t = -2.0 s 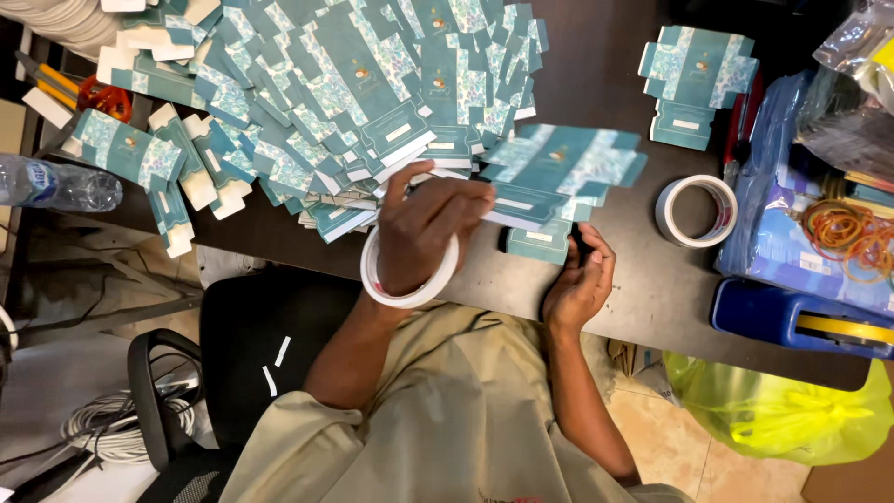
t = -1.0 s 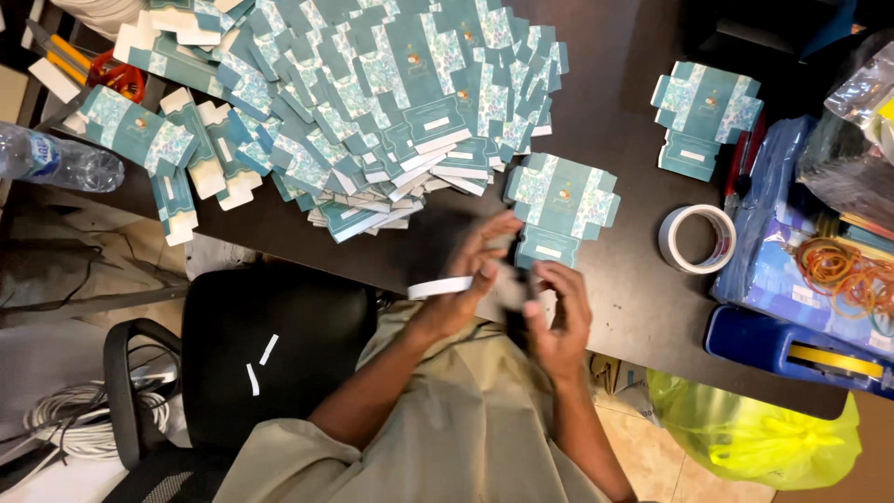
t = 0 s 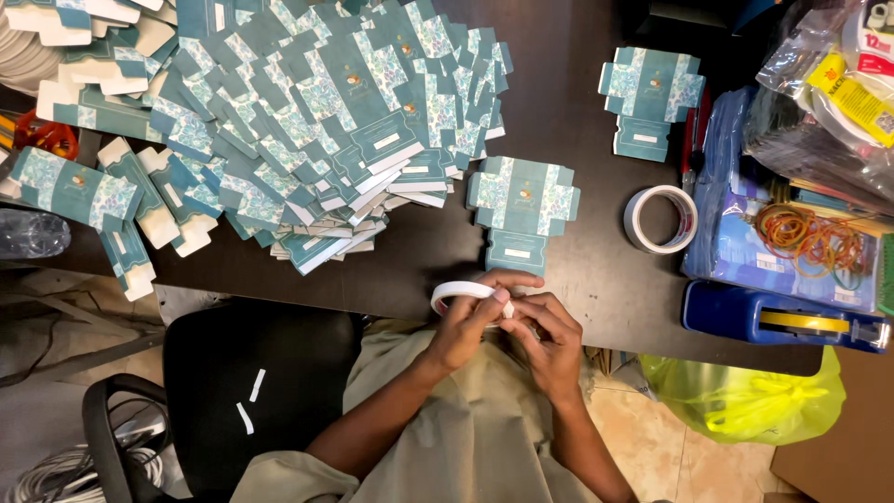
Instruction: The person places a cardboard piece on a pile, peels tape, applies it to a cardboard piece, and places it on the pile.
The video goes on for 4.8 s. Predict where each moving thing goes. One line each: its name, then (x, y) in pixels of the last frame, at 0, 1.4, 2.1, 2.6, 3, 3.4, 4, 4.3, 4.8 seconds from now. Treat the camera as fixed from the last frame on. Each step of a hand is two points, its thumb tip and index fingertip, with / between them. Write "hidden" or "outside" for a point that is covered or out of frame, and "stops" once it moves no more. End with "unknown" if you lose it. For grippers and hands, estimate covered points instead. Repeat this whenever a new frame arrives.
white tape roll: (464, 295) (461, 294) (483, 289) (489, 286) stops
left hand: (503, 287)/(536, 275) (519, 269)/(517, 260) (530, 269)/(524, 267) (526, 268)/(526, 266) stops
right hand: (503, 319)/(507, 299) (558, 286)/(587, 257) (545, 280)/(557, 263) (542, 297)/(549, 276) (541, 295)/(546, 277) (541, 296)/(547, 278) (541, 296)/(546, 278) (541, 296)/(546, 278) (551, 266)/(550, 261)

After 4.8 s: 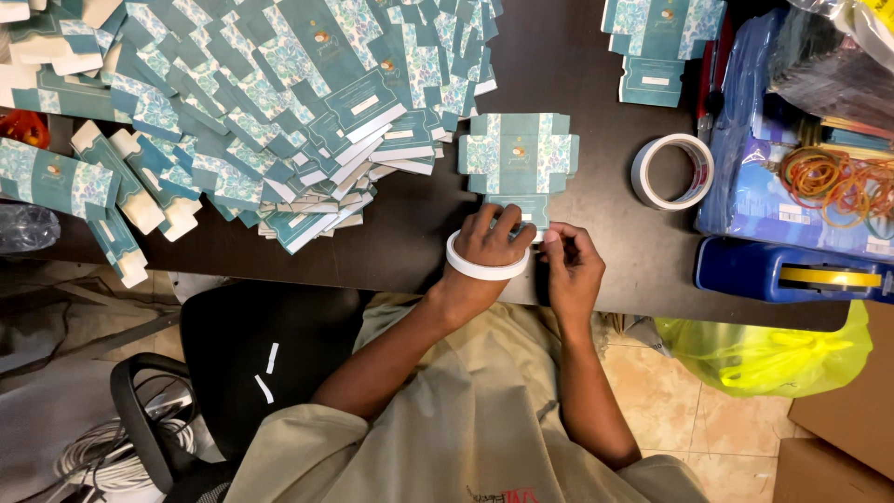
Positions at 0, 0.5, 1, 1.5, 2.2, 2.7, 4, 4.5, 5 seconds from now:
white tape roll: (487, 258) (436, 246) (434, 247) (434, 250) (431, 247) (429, 248) (467, 247) (433, 243) (300, 258)
teal flat cardboard box blank: (518, 166) (518, 166) (518, 166) (518, 166) (518, 166) (518, 166) (519, 171) (522, 164) (340, 74)
left hand: (521, 231)/(521, 238) (494, 229)/(503, 216) (488, 225)/(501, 218) (486, 224)/(502, 218) (486, 229)/(498, 219) (478, 228)/(498, 219) (513, 253)/(507, 221) (492, 210)/(492, 211) (323, 170)/(325, 169)
right hand: (551, 231)/(550, 225) (547, 232)/(550, 228) (548, 231)/(551, 227) (547, 231)/(550, 227) (495, 231)/(526, 203) (491, 228)/(503, 207) (577, 235)/(569, 215) (576, 236)/(569, 217) (567, 235)/(557, 222)

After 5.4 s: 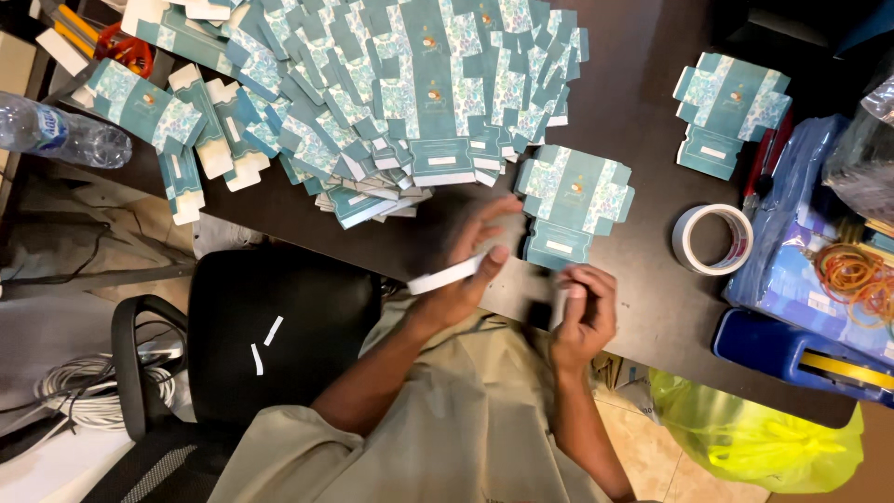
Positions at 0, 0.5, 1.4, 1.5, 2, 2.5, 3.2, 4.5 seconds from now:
white tape roll: (447, 275) (491, 289) (510, 279) stops
left hand: (506, 249)/(517, 204) (558, 279)/(566, 266) (573, 273)/(563, 265) stops
right hand: (581, 283)/(579, 273) (557, 291)/(558, 285) (587, 278)/(593, 262) (585, 277)/(592, 262) (586, 276)/(592, 262) (594, 271)/(591, 260) stops

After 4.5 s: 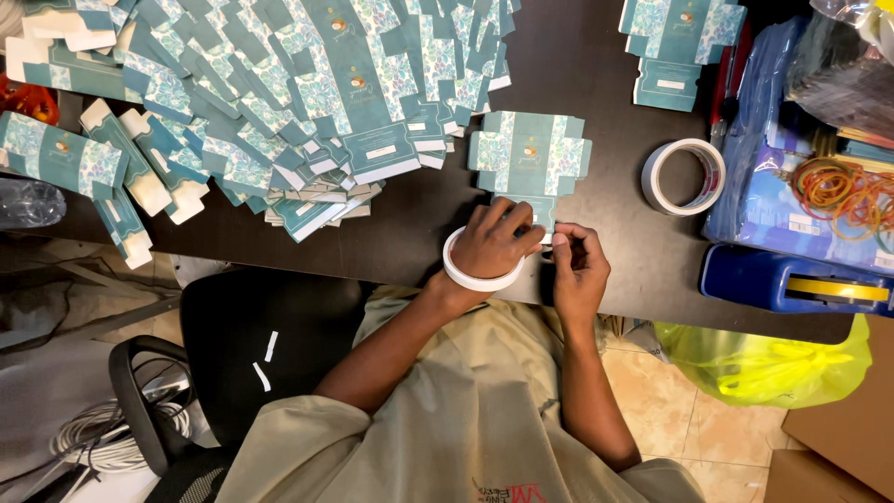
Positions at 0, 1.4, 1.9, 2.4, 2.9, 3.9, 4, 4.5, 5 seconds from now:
white tape roll: (483, 263) (430, 239) (431, 247) (432, 245) (438, 246) (458, 240) (460, 239) (455, 231) (434, 235)
left hand: (545, 239)/(528, 241) (490, 223)/(508, 211) (489, 222)/(506, 217) (500, 241)/(497, 235) (492, 226)/(508, 222) (505, 259)/(516, 256) (508, 260)/(520, 260) (500, 254)/(513, 255) (495, 236)/(502, 240)
right hand: (561, 233)/(559, 226) (552, 234)/(558, 229) (552, 233)/(557, 229) (551, 232)/(558, 229) (551, 232)/(557, 230) (546, 233)/(553, 234) stops

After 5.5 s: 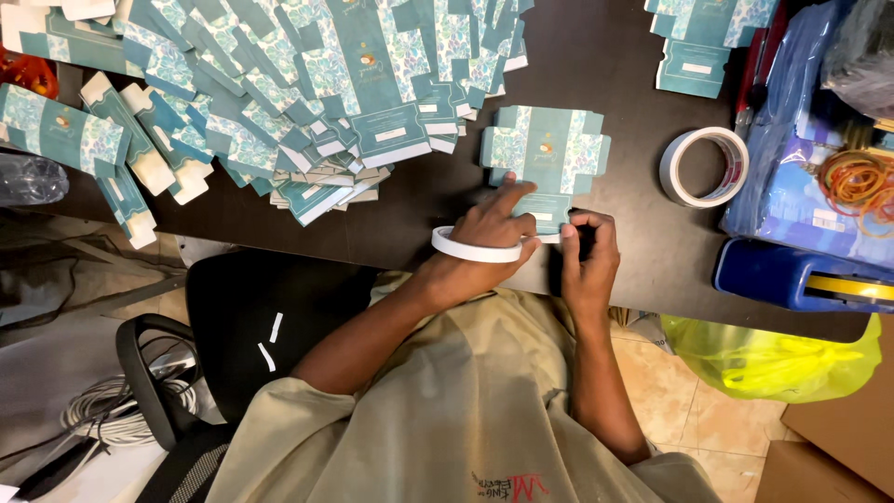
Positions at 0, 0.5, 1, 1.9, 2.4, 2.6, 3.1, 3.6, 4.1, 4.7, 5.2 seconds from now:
white tape roll: (476, 247) (451, 223) (450, 228) (450, 231) (450, 240) (452, 243) (474, 267) (460, 268) (459, 270) (457, 272) (447, 273)
left hand: (538, 246)/(524, 240) (513, 226)/(494, 228) (508, 231)/(486, 232) (507, 228)/(488, 227) (509, 228)/(492, 228) (509, 230)/(490, 230) (528, 238)/(516, 241) (515, 236)/(506, 244) (513, 237)/(505, 243) (498, 240)/(498, 246) (496, 267)/(487, 269)
right hand: (571, 224)/(574, 223) (564, 225)/(574, 224) (562, 225)/(573, 224) (560, 227)/(571, 226) (533, 222)/(564, 197) (531, 223)/(554, 196) (533, 231)/(570, 202) (538, 235)/(554, 200) (527, 236)/(554, 194) (520, 233)/(556, 195) (516, 231)/(553, 198)

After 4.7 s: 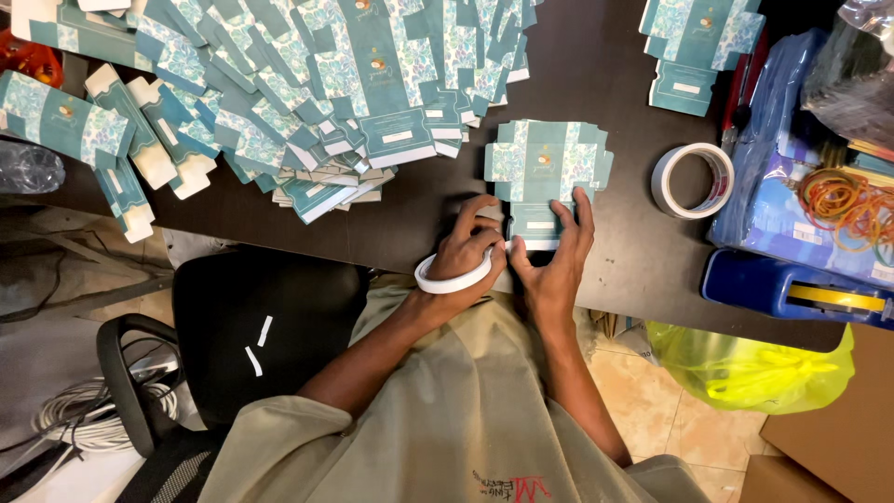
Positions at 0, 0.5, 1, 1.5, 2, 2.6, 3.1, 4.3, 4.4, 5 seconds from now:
white tape roll: (455, 274) (446, 275) (433, 278) (419, 281) (441, 295) (450, 261) (477, 258) (496, 249) stops
teal flat cardboard box blank: (543, 176) (541, 177) (537, 180) (595, 150) (467, 141) (391, 133) stops
left hand: (497, 244)/(496, 250) (494, 270)/(485, 272) (476, 280)/(488, 245) (468, 268)/(482, 246) (495, 278)/(505, 282) (502, 251)/(509, 222) (537, 265)/(538, 260) (541, 243)/(534, 240) stops
right hand: (517, 238)/(553, 201) (514, 236)/(551, 204) (522, 260)/(536, 224) (635, 230)/(644, 221) (526, 230)/(549, 183) (487, 271)/(488, 257) (547, 258)/(557, 239) (560, 252)/(572, 239) stops

